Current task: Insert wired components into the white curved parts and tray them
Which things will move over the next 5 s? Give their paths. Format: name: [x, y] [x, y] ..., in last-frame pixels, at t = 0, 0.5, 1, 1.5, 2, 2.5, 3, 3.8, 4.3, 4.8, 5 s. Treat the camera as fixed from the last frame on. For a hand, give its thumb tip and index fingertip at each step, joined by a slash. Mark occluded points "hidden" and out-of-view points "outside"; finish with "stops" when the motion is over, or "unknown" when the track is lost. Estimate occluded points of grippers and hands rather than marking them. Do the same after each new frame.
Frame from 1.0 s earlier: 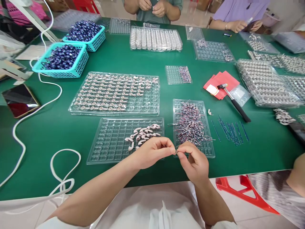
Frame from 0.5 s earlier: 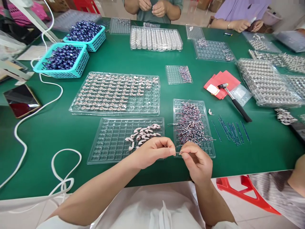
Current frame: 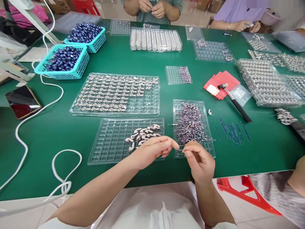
white curved plastic part: hidden [172, 143] [174, 145] [174, 145] [174, 144] [176, 145] [175, 145] [175, 145] [177, 148] stops
left hand: [173, 144]/[177, 149] [173, 144]/[178, 142] [173, 145]/[178, 145] [174, 145]/[178, 145] [174, 145]/[178, 142] [173, 146]/[179, 147] [172, 145]/[177, 143] [173, 146]/[176, 144] [174, 148]/[178, 148] stops
right hand: [187, 152]/[185, 153] [188, 150]/[187, 148] [187, 149]/[185, 150] [187, 149]/[186, 150] [184, 150]/[183, 149] [181, 150]/[179, 147] [181, 149]/[180, 146] [180, 152]/[180, 147] [181, 151]/[179, 149] stops

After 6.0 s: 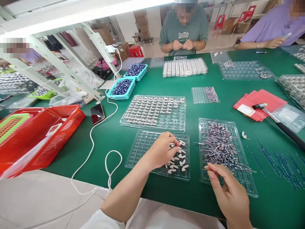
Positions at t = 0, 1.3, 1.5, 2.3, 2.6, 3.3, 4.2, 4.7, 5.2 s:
white curved plastic part: hidden [179, 119] [196, 149] [197, 159] [193, 158] hidden [189, 165] [189, 167] hidden
small component with thin coloured wires: hidden hidden hidden [218, 151] [222, 160] [215, 162] [208, 169] [204, 179] [203, 173]
left hand: [180, 148]/[181, 150] [179, 121]/[176, 122] [194, 148]/[194, 141] [197, 161]/[200, 162] [193, 159]/[198, 165] [198, 157]/[201, 163] [205, 169]/[206, 174] [205, 185]/[201, 184] [201, 173]/[198, 178]
right hand: [211, 173]/[208, 167] [236, 176]/[235, 170] [238, 176]/[235, 171] [221, 155]/[216, 154] [226, 161]/[222, 160] [221, 168]/[216, 162] [209, 170]/[207, 164] [212, 184]/[204, 177] [207, 178]/[203, 174]

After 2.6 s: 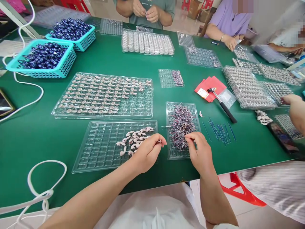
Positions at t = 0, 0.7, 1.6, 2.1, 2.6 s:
white curved plastic part: [161, 142] hidden [156, 150] [156, 152] hidden
small component with thin coloured wires: [185, 137] [179, 141] [174, 148] [170, 159] [170, 153]
left hand: [160, 143]/[165, 147] [164, 140]/[168, 145] [170, 150]/[172, 153] [170, 164]/[167, 163] [167, 154]/[165, 159]
right hand: [188, 138]/[185, 138] [184, 144]/[180, 140] [174, 150]/[173, 145] [176, 160]/[170, 157] [173, 156]/[169, 154]

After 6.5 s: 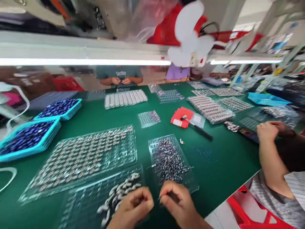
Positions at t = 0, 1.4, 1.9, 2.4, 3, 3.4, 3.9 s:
small component with thin coloured wires: [159, 199] [152, 207] hidden hidden [161, 188] stops

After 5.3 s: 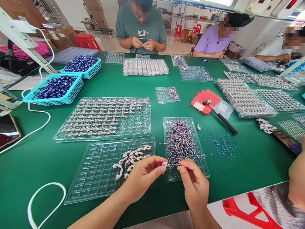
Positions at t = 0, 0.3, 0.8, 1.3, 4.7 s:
right hand: [181, 168]/[179, 165] [180, 168]/[177, 165] [180, 169]/[177, 166] [175, 169]/[172, 167] [175, 174]/[173, 169]

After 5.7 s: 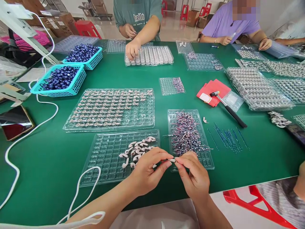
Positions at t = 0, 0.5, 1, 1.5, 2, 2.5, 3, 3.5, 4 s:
white curved plastic part: [172, 160] [172, 162] [173, 162] [173, 163] [172, 162] [161, 148] [137, 148] hidden hidden
left hand: [169, 162]/[175, 160] [171, 163]/[176, 163] [168, 163]/[176, 161] [168, 163]/[176, 161] [169, 163]/[175, 161] [158, 150]/[160, 148] [133, 142]/[132, 140] [129, 106]/[126, 106] [127, 106]/[126, 108]
right hand: [179, 164]/[175, 161] [179, 166]/[176, 163] [178, 166]/[175, 162] [178, 165]/[175, 162] [178, 165]/[174, 162] [180, 164]/[177, 157] [179, 164]/[175, 160] [178, 163]/[175, 160] [195, 164]/[191, 160]

